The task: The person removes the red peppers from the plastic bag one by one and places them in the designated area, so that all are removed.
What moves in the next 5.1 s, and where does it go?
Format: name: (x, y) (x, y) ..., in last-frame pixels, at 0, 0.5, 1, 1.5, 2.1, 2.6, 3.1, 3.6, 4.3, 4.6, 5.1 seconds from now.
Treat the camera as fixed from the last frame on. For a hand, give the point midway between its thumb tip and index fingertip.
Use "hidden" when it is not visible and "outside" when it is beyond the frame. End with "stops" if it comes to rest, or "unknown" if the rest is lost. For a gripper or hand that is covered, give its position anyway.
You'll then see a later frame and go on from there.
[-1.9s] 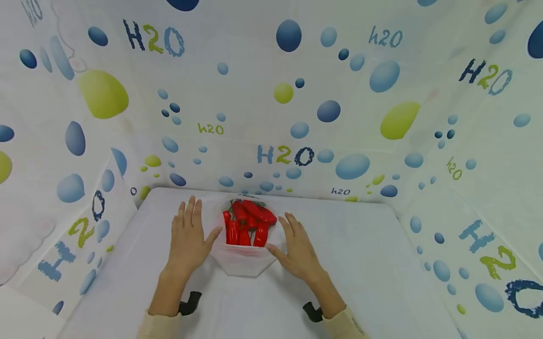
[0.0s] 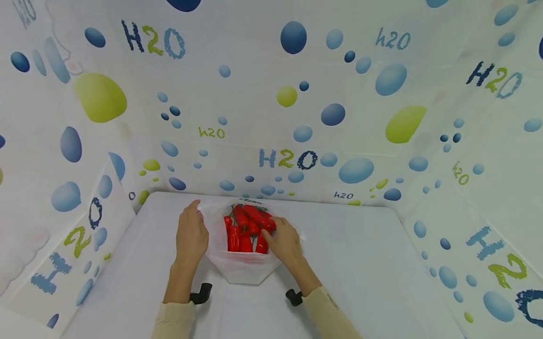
red chili pepper: (257, 217) (255, 216) (257, 216) (260, 218) (265, 222) (271, 224) (278, 225) (292, 223) (306, 220) (312, 222) (318, 226)
right hand: (260, 225) (256, 220) (256, 221) (261, 225) (266, 231) (271, 233) (278, 235) (293, 233) (306, 231) (311, 232) (316, 235)

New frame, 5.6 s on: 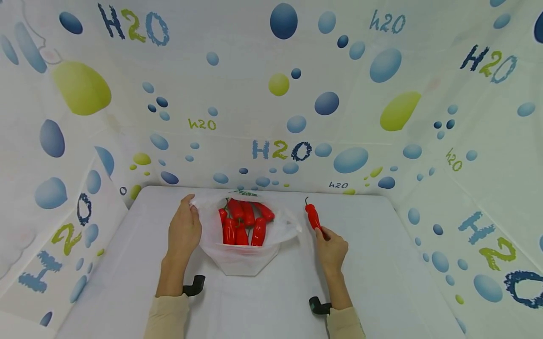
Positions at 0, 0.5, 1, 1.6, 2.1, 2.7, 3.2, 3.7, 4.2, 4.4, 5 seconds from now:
right hand: (312, 227) (312, 228) (310, 228) (309, 230) (309, 229) (314, 228) (309, 218) (292, 215) (269, 222) (263, 226) (253, 234)

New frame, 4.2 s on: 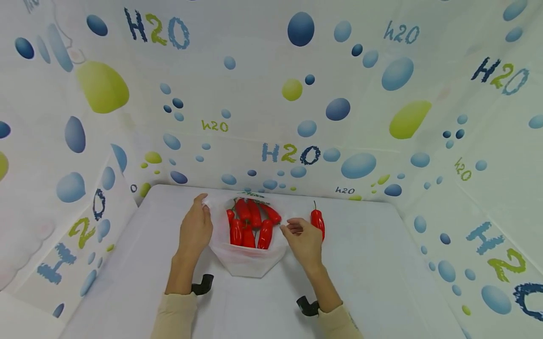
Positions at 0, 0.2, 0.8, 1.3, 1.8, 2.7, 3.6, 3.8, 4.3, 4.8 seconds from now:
red chili pepper: (266, 234) (266, 234) (266, 232) (266, 232) (266, 231) (266, 232) (268, 229) (268, 229) (272, 227) (276, 224)
right hand: (277, 224) (271, 227) (261, 235) (260, 239) (258, 240) (260, 241) (260, 237) (261, 237) (265, 233) (270, 228)

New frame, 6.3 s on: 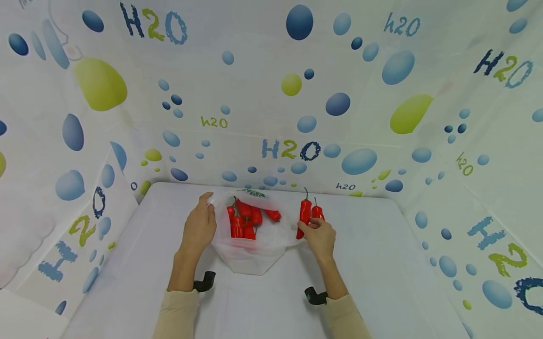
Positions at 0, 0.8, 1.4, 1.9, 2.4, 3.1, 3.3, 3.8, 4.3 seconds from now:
red chili pepper: (318, 218) (318, 218) (324, 216) (329, 217) (333, 218) (337, 217) stops
red chili pepper: (304, 218) (309, 218) (312, 220) (318, 221) (321, 221) (324, 221) (318, 221) stops
right hand: (298, 220) (305, 220) (309, 222) (314, 224) (319, 227) (323, 226) (322, 220) (300, 212) (272, 219)

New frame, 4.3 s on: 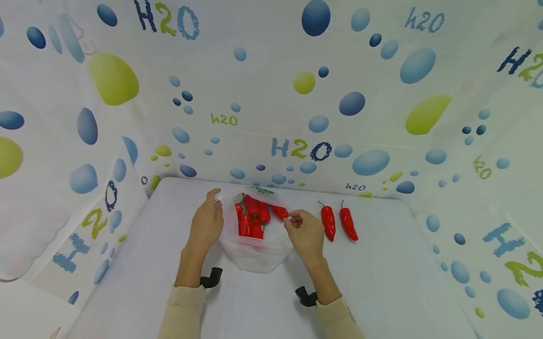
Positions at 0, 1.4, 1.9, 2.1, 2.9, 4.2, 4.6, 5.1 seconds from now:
red chili pepper: (244, 227) (244, 227) (244, 228) (244, 228) (247, 229) (254, 221) (260, 218) (269, 215)
right hand: (280, 218) (239, 239) (238, 239) (239, 240) (245, 240) (252, 233) (258, 228) (268, 224)

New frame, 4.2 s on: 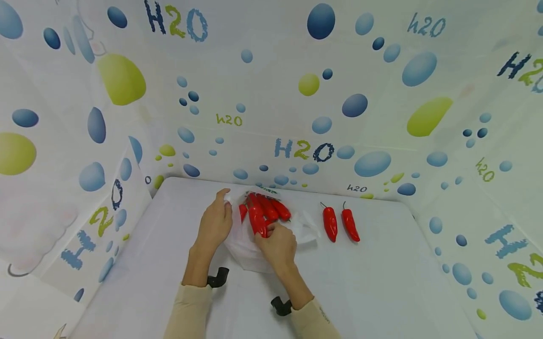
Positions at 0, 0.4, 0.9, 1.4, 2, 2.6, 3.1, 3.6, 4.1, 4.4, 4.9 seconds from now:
red chili pepper: (258, 220) (264, 218) (273, 215) (285, 214) (298, 213) (308, 213) (315, 213) (321, 217) (323, 219) stops
right hand: (256, 232) (261, 228) (271, 224) (282, 224) (294, 222) (304, 222) (310, 221) (318, 223) (319, 227) stops

